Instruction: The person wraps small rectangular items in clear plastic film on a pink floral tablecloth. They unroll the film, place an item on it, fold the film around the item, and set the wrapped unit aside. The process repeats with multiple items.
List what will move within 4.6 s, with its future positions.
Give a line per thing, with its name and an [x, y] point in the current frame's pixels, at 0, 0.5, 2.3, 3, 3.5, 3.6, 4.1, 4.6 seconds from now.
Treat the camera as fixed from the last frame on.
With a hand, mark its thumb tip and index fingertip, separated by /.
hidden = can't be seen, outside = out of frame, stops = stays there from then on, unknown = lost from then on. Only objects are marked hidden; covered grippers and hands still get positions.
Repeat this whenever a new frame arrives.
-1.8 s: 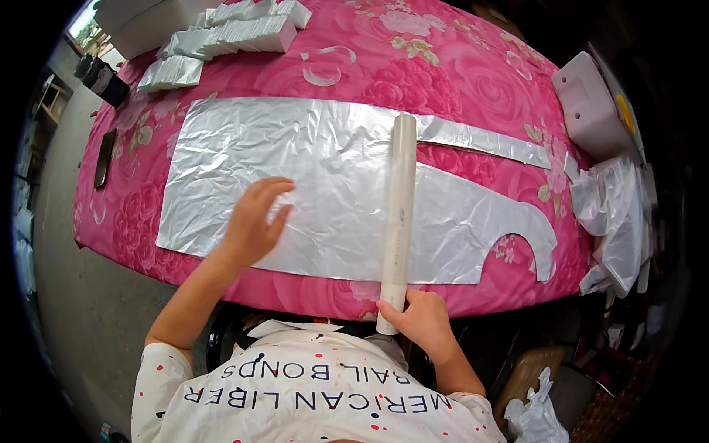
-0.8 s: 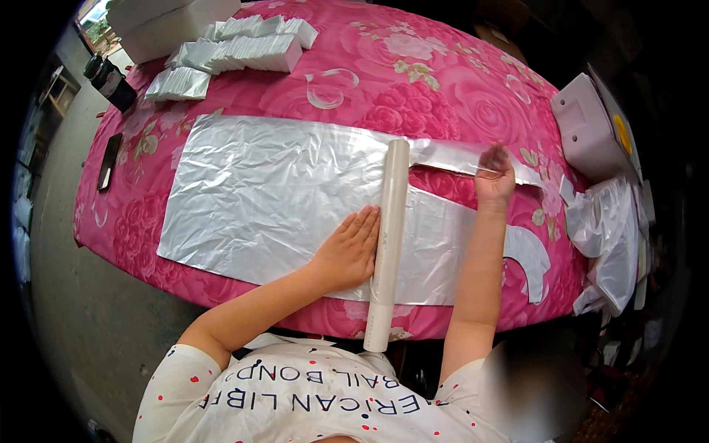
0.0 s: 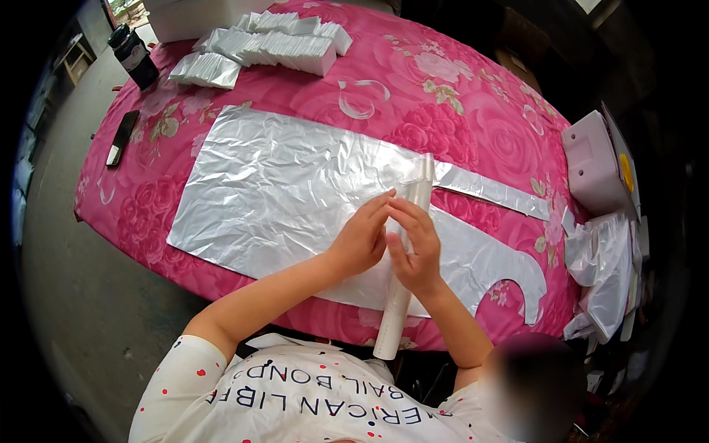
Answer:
white plastic pipe: [407, 257] [371, 248] [334, 179] [312, 239] [292, 284] [291, 284] [269, 309] [340, 245]
translucent plastic apron: [332, 210] [325, 214] [335, 170] [318, 230] [304, 267] [305, 268] [402, 213] [365, 231]
left hand: [396, 230]/[399, 196] [338, 132]/[353, 140] [305, 278]/[298, 250] [289, 290]/[293, 286] [263, 331]/[270, 329] [263, 332]/[270, 329] [224, 357]/[239, 342] [318, 269]/[330, 238]
right hand: [379, 240]/[383, 208] [342, 278]/[336, 239] [301, 188]/[313, 158] [320, 194]/[331, 180] [368, 190]/[367, 201] [360, 200]/[362, 210] [462, 163]/[460, 168] [401, 160]/[401, 164]

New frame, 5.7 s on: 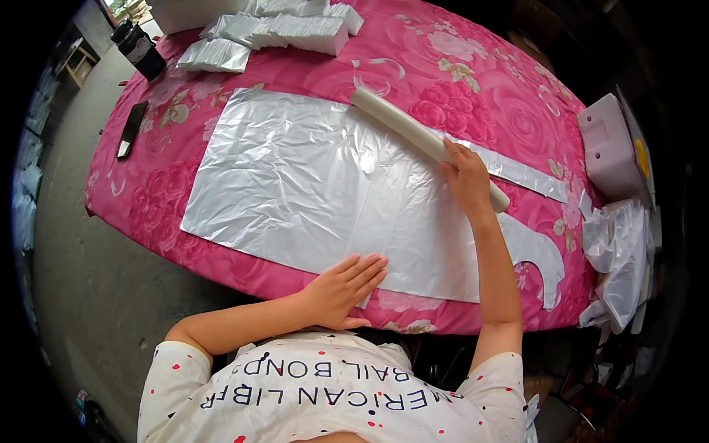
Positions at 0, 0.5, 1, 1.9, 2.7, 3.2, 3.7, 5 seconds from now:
white plastic pipe: [432, 146] [388, 195] [396, 150] stops
translucent plastic apron: [379, 216] [376, 223] [371, 235] [380, 201] [381, 205] [376, 244] [379, 207] [278, 323]
left hand: [372, 322]/[382, 272] [371, 326]/[384, 280] [338, 298]/[359, 287] [367, 240]/[363, 197] [362, 235]/[373, 207] [351, 261]/[372, 234] [360, 210]/[349, 176] [273, 316]/[284, 312]
right hand: [444, 167]/[446, 142] [415, 210]/[407, 184] [394, 249]/[371, 234] [388, 220]/[391, 230] [396, 219]/[385, 198] [395, 248]/[383, 238] [393, 210]/[396, 224] [278, 267]/[285, 225]

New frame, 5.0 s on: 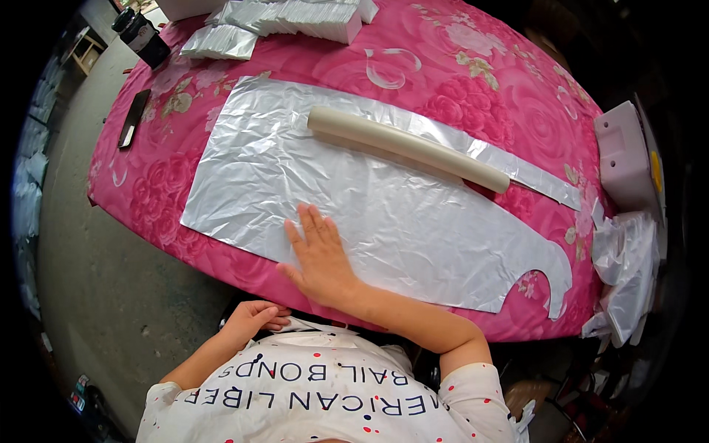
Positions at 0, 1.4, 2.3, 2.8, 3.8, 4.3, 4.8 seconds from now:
white plastic pipe: [411, 148] [407, 220] [443, 247] [430, 241] [442, 246] stops
translucent plastic apron: [279, 321] [433, 93] stops
translucent plastic apron: [346, 194] [346, 194] [448, 228] [354, 192] [385, 195] [383, 196] [368, 191]
left hand: [275, 312]/[286, 308] [386, 285]/[398, 241] [449, 288]/[460, 255] [252, 182]/[254, 171] [414, 248]/[423, 212] [413, 250]/[423, 213] [423, 251]/[430, 212]
right hand: [282, 264]/[291, 220] [418, 272]/[431, 242] [488, 267]/[496, 267] [395, 326]/[424, 325] [459, 162]/[443, 183] [554, 142]/[546, 119] [303, 206]/[301, 167]

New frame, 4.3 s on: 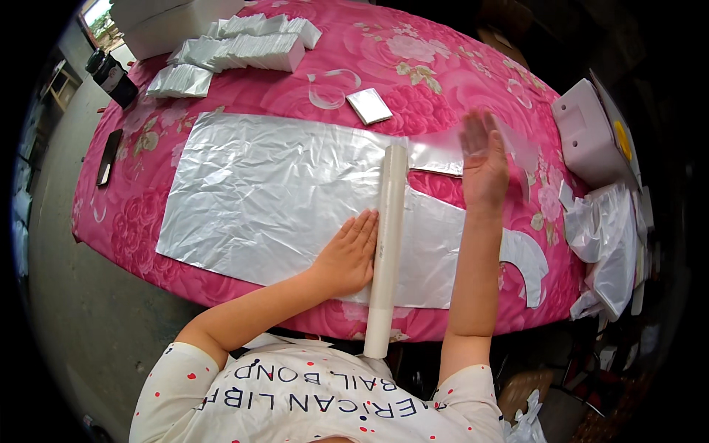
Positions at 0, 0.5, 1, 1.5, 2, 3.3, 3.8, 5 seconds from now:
white plastic pipe: [388, 248] [388, 248] [387, 247] [268, 230] [198, 203] [292, 199] [314, 193] [283, 286]
translucent plastic apron: [321, 207] [317, 205] [313, 201] [239, 202] [210, 188] [302, 169] [325, 167] [330, 237]
left hand: [371, 258]/[376, 222] [380, 257]/[381, 219] [372, 146]/[379, 159] [201, 175]/[219, 165] [206, 290]/[171, 260] [278, 302]/[302, 282] [287, 260]/[295, 248] [245, 345]/[253, 340]
right hand: [495, 131]/[483, 111] [260, 227]/[255, 191] [395, 278]/[393, 241] [235, 313]/[213, 287] [176, 229]/[171, 200] [263, 210]/[281, 189] [272, 227]/[293, 203] [388, 169]/[390, 176]

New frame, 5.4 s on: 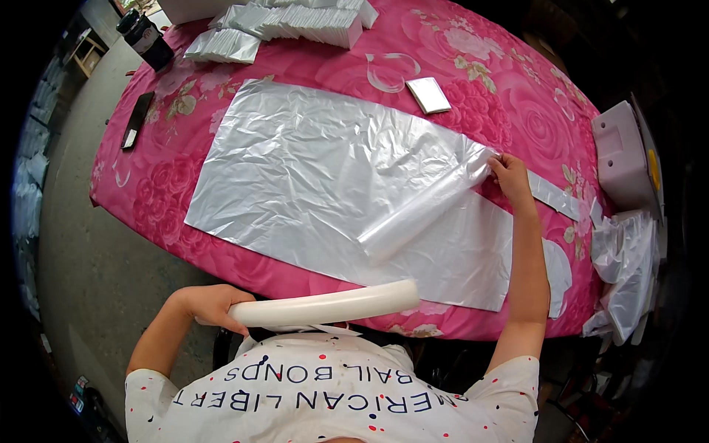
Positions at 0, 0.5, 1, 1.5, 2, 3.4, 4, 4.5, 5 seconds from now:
white plastic pipe: [316, 308] [379, 218] [377, 209] [475, 180] [391, 189] [396, 148] stops
translucent plastic apron: [427, 205] [408, 203] [396, 197] [394, 211] [387, 222] [398, 200] [398, 202] [393, 241] [392, 210]
left hand: [245, 338]/[255, 319] [354, 280]/[376, 250] [377, 317]/[385, 263] [368, 322]/[390, 267] [372, 327]/[390, 282] [380, 255]/[388, 214] [371, 228]/[388, 210] [366, 253]/[379, 226] [380, 218]/[373, 175]
right hand: [488, 158]/[487, 164] [449, 149]/[449, 156] [413, 205]/[418, 178] [486, 216]/[494, 186] [420, 202]/[409, 178] [400, 223]/[406, 223] [414, 223]/[401, 200] [407, 244]/[402, 238] [401, 213]/[405, 229]

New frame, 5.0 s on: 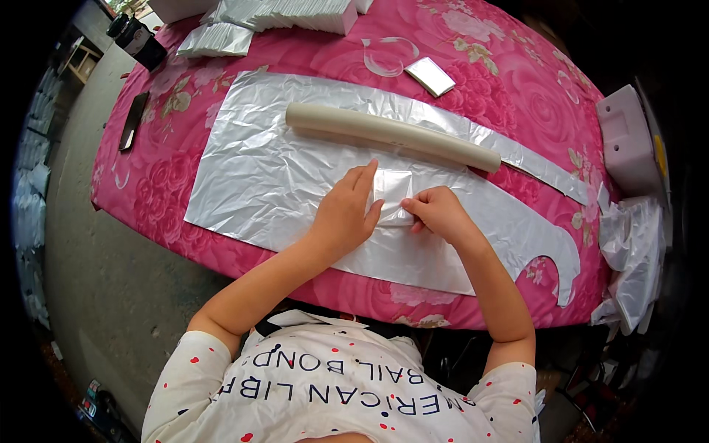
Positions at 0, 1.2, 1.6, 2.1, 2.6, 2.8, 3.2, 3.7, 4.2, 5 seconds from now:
white plastic pipe: [395, 133] [395, 133] [395, 133] [395, 133] [426, 170] [445, 219] [448, 222] [452, 227] [457, 230] [447, 229]
translucent plastic apron: [393, 198] [287, 312] [303, 283] [432, 78] stops
translucent plastic apron: [335, 177] [335, 177] [335, 177] [335, 177] [335, 177] [335, 177] [335, 177] [422, 194] [383, 190] [367, 179]
left hand: [382, 206]/[372, 162] [286, 298]/[298, 303] [291, 298]/[287, 285] [291, 272]/[291, 259] [355, 278]/[366, 261] [408, 282]/[429, 246] [444, 268]/[452, 218] [448, 275]/[457, 226] [403, 229]/[403, 232] [423, 243]/[436, 207]
right hand: [403, 200]/[408, 216] [281, 272]/[283, 229] [322, 268]/[323, 262] [444, 78]/[450, 74] [457, 241]/[470, 205] [429, 284]/[456, 249] [504, 246]/[516, 224] [562, 267]/[565, 266] [413, 298]/[424, 286] [412, 318]/[429, 320]

